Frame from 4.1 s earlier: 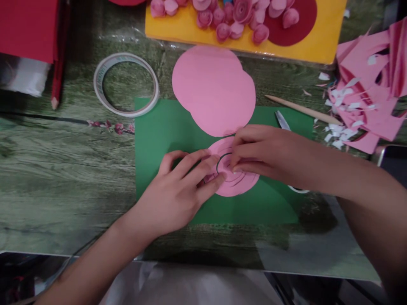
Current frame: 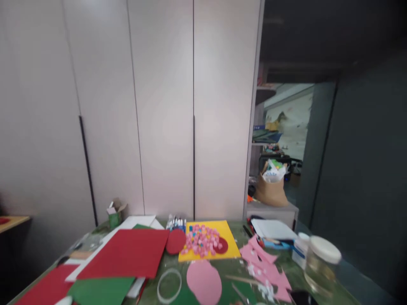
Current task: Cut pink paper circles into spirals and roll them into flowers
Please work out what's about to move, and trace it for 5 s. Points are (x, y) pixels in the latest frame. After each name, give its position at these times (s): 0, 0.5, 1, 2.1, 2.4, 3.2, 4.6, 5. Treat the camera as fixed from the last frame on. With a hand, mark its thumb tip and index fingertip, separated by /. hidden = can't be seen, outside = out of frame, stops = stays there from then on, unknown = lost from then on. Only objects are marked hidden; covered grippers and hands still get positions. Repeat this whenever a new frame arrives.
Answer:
pink paper spiral: hidden hidden (222, 301) outside outside (220, 292) (208, 237) (206, 237)

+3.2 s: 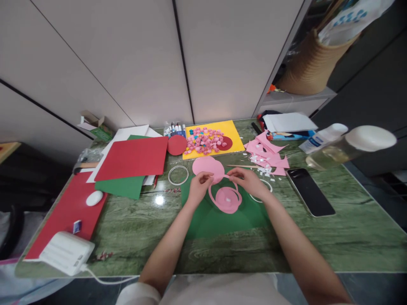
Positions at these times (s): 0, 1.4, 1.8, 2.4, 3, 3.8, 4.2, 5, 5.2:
pink paper spiral: (226, 197) (211, 158) stops
left hand: (213, 178)/(214, 175) (211, 151)/(211, 149) (209, 153)/(211, 156) (214, 153)/(216, 156) stops
right hand: (230, 178)/(227, 176) (216, 151)/(214, 151) (221, 147)/(216, 149) (218, 152)/(218, 155) (216, 155)/(216, 156) (218, 152)/(214, 155) stops

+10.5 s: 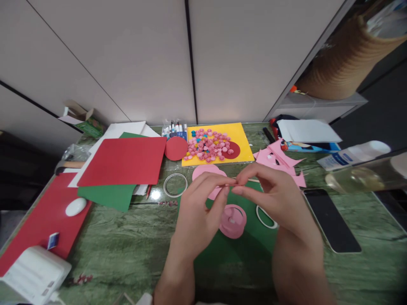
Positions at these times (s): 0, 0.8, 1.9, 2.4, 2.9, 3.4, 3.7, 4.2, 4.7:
pink paper spiral: (232, 219) (235, 221) (236, 223) (235, 225) (232, 220) (233, 221) (233, 221) (233, 242) outside
left hand: (227, 190)/(237, 185) (230, 201)/(244, 193) (241, 206)/(248, 205) (238, 203)/(243, 204) (227, 191)/(229, 180) (227, 191)/(228, 182) (226, 193)/(225, 177) (231, 208)/(227, 191) (261, 277)/(265, 259)
right hand: (231, 188)/(240, 190) (234, 190)/(250, 191) (241, 198)/(246, 199) (235, 201)/(246, 201) (232, 191)/(231, 188) (234, 189)/(230, 188) (240, 185)/(224, 182) (238, 193)/(236, 199) (257, 252)/(264, 277)

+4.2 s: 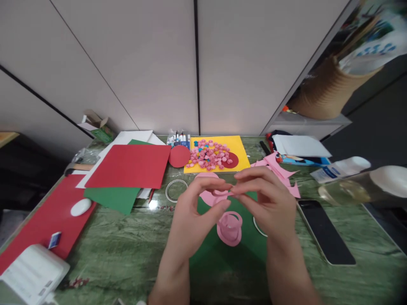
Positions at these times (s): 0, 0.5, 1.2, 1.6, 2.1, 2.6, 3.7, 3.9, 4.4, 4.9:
pink paper spiral: (229, 226) (239, 298) hidden hidden hidden outside outside hidden outside hidden
left hand: (228, 201)/(226, 186) (249, 246)/(251, 232) unknown
right hand: (234, 190)/(232, 192) (247, 232)/(251, 247) unknown

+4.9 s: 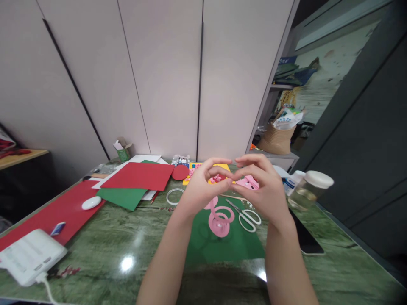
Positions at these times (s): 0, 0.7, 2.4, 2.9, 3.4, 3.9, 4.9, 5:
pink paper spiral: (220, 219) (220, 218) (225, 215) (229, 216) (226, 217) (223, 220) (220, 220) (219, 219)
left hand: (233, 181)/(231, 164) (230, 173)/(226, 159) unknown
right hand: (231, 181)/(233, 181) (233, 172)/(227, 170) (235, 168)/(231, 167) (238, 169)/(232, 168) (236, 176)/(239, 177) (236, 179)/(242, 183) (234, 169)/(227, 166) (234, 169)/(230, 168)

